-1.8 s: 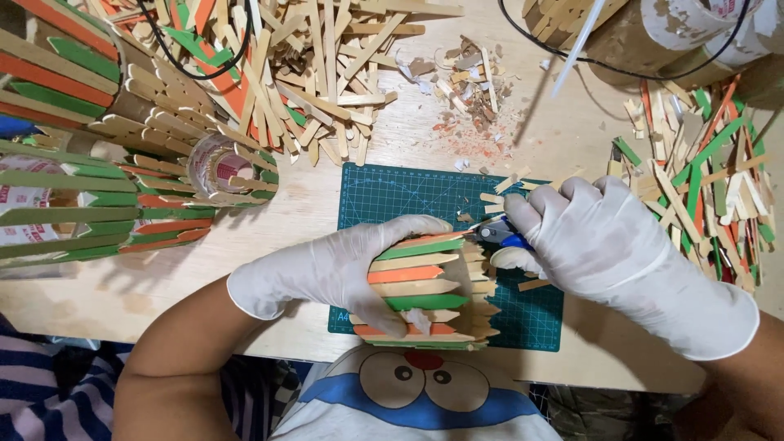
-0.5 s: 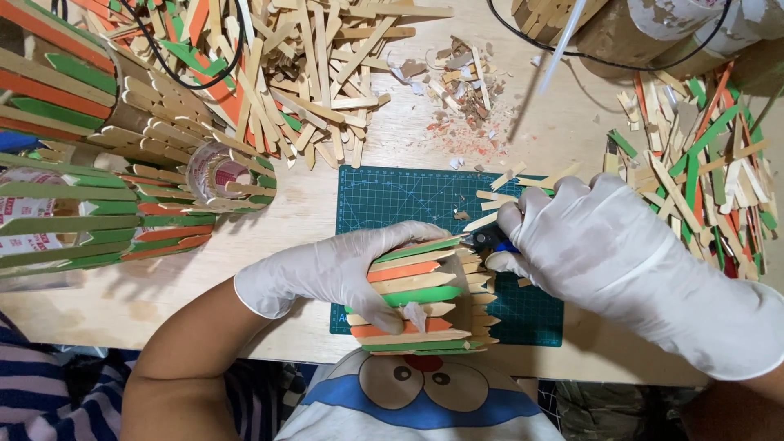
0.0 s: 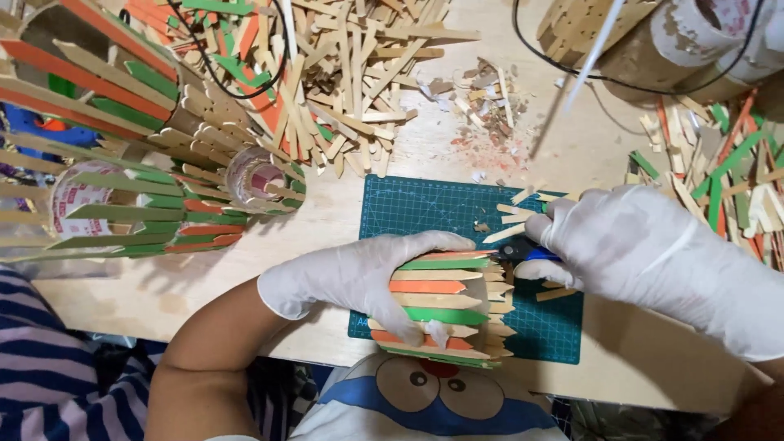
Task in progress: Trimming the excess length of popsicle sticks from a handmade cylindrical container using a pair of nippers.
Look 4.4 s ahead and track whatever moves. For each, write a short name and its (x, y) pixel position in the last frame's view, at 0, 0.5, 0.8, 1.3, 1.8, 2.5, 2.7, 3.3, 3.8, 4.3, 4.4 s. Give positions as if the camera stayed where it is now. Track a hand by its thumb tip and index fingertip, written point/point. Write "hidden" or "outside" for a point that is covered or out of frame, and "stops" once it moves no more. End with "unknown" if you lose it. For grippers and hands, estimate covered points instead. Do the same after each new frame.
popsicle-stick cylinder with orange and green stripes: (441, 306) (438, 242) (428, 240) (426, 245) (428, 236) (429, 235) (430, 234) (430, 228) stops
blue-handled nippers: (529, 250) (608, 228) (529, 268) (515, 272) (519, 264) (519, 264) (524, 255) (513, 236) (511, 232) stops
left hand: (420, 342)/(472, 252) (446, 273)/(463, 242) (423, 239)/(457, 245) (433, 257)/(454, 254) (434, 247)/(459, 245) (431, 248)/(461, 250) (423, 243)/(458, 245) (426, 267)/(456, 226) (424, 269)/(455, 226) (423, 272)/(455, 225) (415, 276)/(455, 221)
right hand: (529, 273)/(560, 236) (592, 257)/(591, 226) (528, 288)/(502, 254) (510, 290)/(491, 248) (519, 284)/(495, 247) (517, 279)/(496, 261) (511, 273)/(504, 245) (500, 239)/(513, 207) (506, 238)/(517, 205) (494, 233)/(506, 202) (489, 231)/(505, 197)

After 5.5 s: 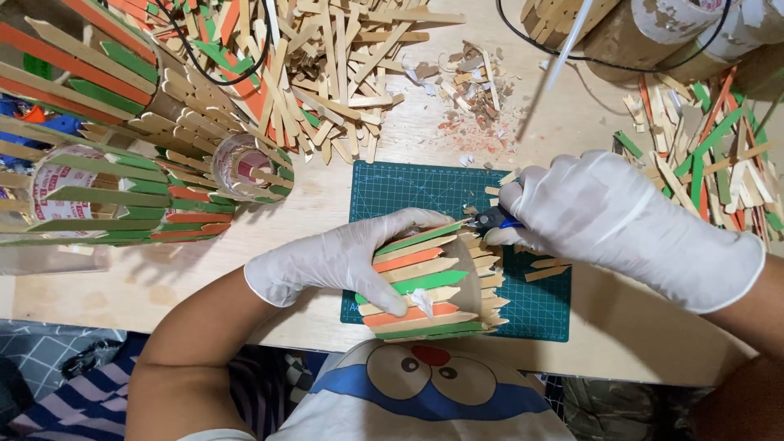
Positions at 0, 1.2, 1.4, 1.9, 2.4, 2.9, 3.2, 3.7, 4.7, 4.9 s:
popsicle-stick cylinder with orange and green stripes: (426, 282) (424, 211) (423, 211) (424, 212) (423, 209) (424, 207) (426, 209) stops
blue-handled nippers: (500, 220) (522, 242) (513, 248) (505, 246) (499, 241) (503, 238) (502, 240) (509, 241) (538, 235) (537, 229)
left hand: (403, 314)/(450, 228) (432, 230)/(454, 221) (438, 235)/(451, 221) (434, 233)/(453, 226) (432, 228)/(453, 226) (436, 230)/(454, 220) (411, 224)/(455, 224) (421, 228)/(453, 228) (413, 222)/(450, 221) (416, 222)/(449, 222)
right hand: (490, 238)/(538, 201) (519, 260)/(492, 223) (518, 264)/(485, 234) (511, 268)/(477, 232) (508, 259)/(484, 233) (493, 254)/(513, 241) (502, 247)/(513, 263) (500, 258)/(507, 255) (538, 234)/(528, 224) (517, 248)/(531, 206)

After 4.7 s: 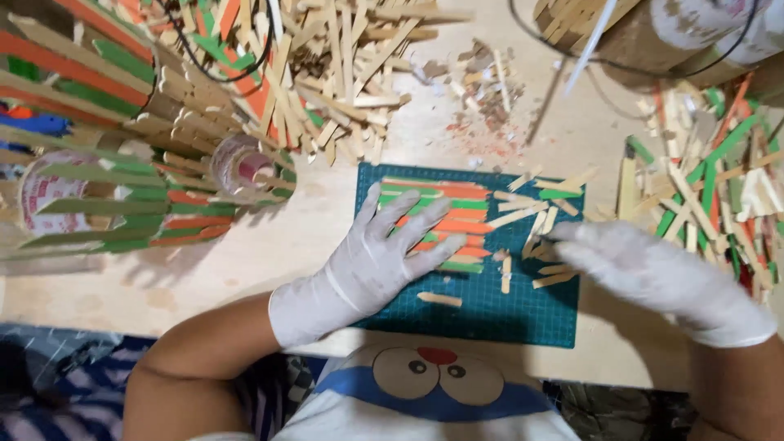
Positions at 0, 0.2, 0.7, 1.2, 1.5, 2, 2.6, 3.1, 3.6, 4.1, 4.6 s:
popsicle-stick cylinder with orange and green stripes: (434, 225) (434, 226) (432, 226) (432, 226) (432, 226) (431, 225) (434, 226) (435, 226) (438, 228) (436, 223) (436, 278)
blue-handled nippers: (549, 249) (548, 242) (522, 251) (516, 253) (515, 251) (513, 251) (522, 269) (524, 272) (529, 279) (536, 246) (521, 224)
left hand: (420, 233)/(461, 236) (424, 234)/(461, 238) (421, 236)/(458, 238) (415, 233)/(461, 238) (412, 234)/(460, 239) (416, 237)/(461, 239) (413, 238)/(463, 238) (414, 239)/(465, 241) (434, 250)/(466, 246) (422, 229)/(466, 233) (430, 277)/(452, 251)
right hand: (551, 249)/(537, 236) (527, 262)/(543, 218) (510, 267)/(494, 245) (510, 270)/(496, 247) (506, 268)/(495, 245) (506, 267)/(496, 249) (511, 252)/(508, 293) (512, 254)/(523, 303) (518, 255)/(526, 307) (516, 262)/(517, 239) (509, 243)/(516, 186)

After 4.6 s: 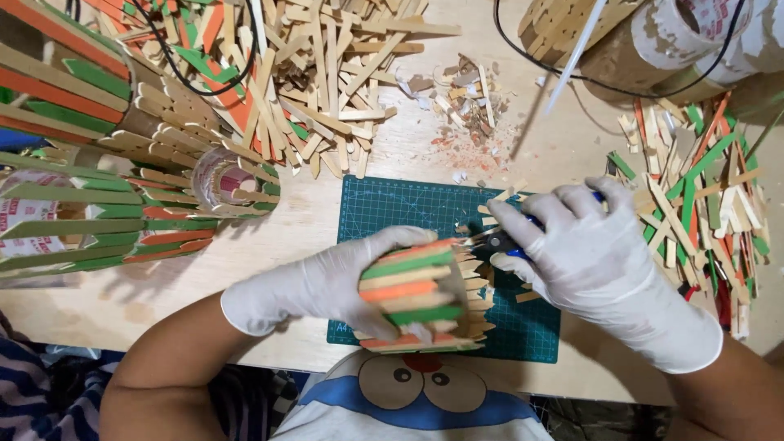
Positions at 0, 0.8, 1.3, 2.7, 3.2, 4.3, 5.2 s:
popsicle-stick cylinder with orange and green stripes: (419, 295) (412, 304) (406, 312) (415, 317) (414, 237) (420, 260) (453, 227)
blue-handled nippers: (505, 241) (489, 234) (475, 245) (498, 236) (564, 221) (610, 320) (610, 320)
left hand: (413, 294)/(436, 268) (372, 326)/(434, 252) (374, 321)/(431, 259) (379, 324)/(437, 273) (422, 256)/(440, 242) (398, 321)/(399, 238) (443, 239)/(448, 226)
right hand: (493, 260)/(500, 204) (479, 260)/(478, 209) (472, 257)/(481, 220) (489, 266)/(525, 230) (559, 237)/(550, 202) (480, 305)/(476, 267) (509, 241)/(520, 213)

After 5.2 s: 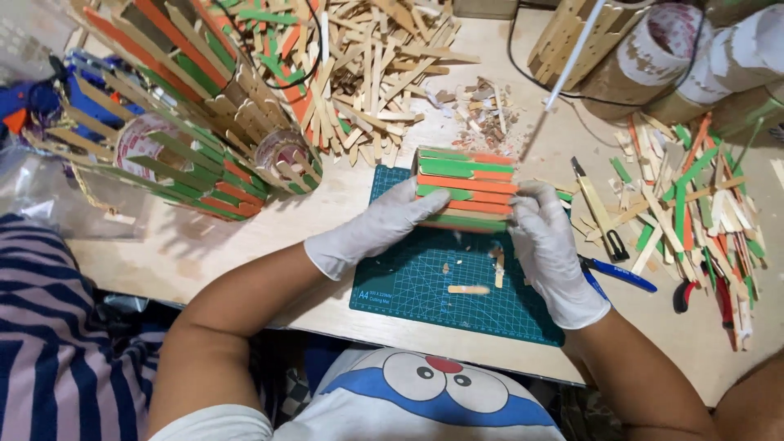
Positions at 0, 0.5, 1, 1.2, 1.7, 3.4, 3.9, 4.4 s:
popsicle-stick cylinder with orange and green stripes: (463, 191) (480, 185) (496, 30) (508, 1) outside outside (452, 2) (488, 27)
left hand: (455, 191)/(459, 188) (473, 194)/(476, 193) (459, 67)/(473, 45) (484, 63)/(493, 37) outside (348, 24)/outside (427, 61)/(442, 37) (483, 99)/(483, 31)
right hand: (511, 208)/(520, 187) (512, 202)/(525, 163) (495, 137)/(540, 39) (509, 107)/(512, 101) (640, 58)/(650, 24) unknown

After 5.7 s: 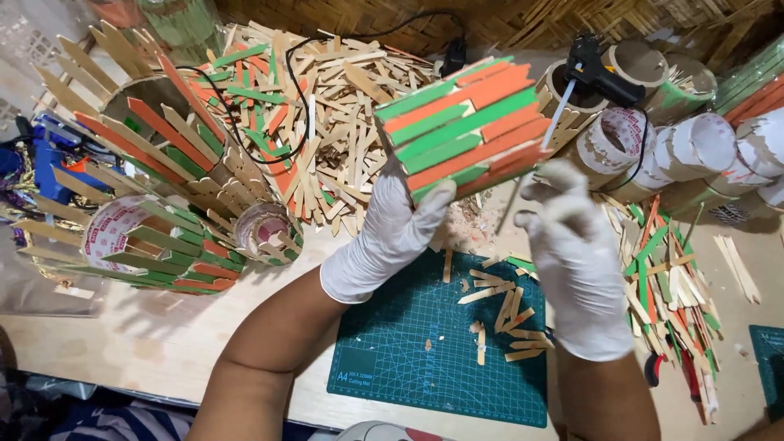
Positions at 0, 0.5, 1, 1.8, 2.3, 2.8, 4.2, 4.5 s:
popsicle-stick cylinder with orange and green stripes: (462, 129) (446, 114) (443, 119) (455, 141) (411, 104) (485, 158) (502, 183) (497, 177)
left hand: (398, 169)/(418, 151) (452, 178)/(430, 135) (390, 157)/(399, 136) (408, 149)/(422, 161) (354, 100)/(396, 74) (464, 197)/(481, 178) (510, 248)/(518, 184) (507, 241)/(513, 183)

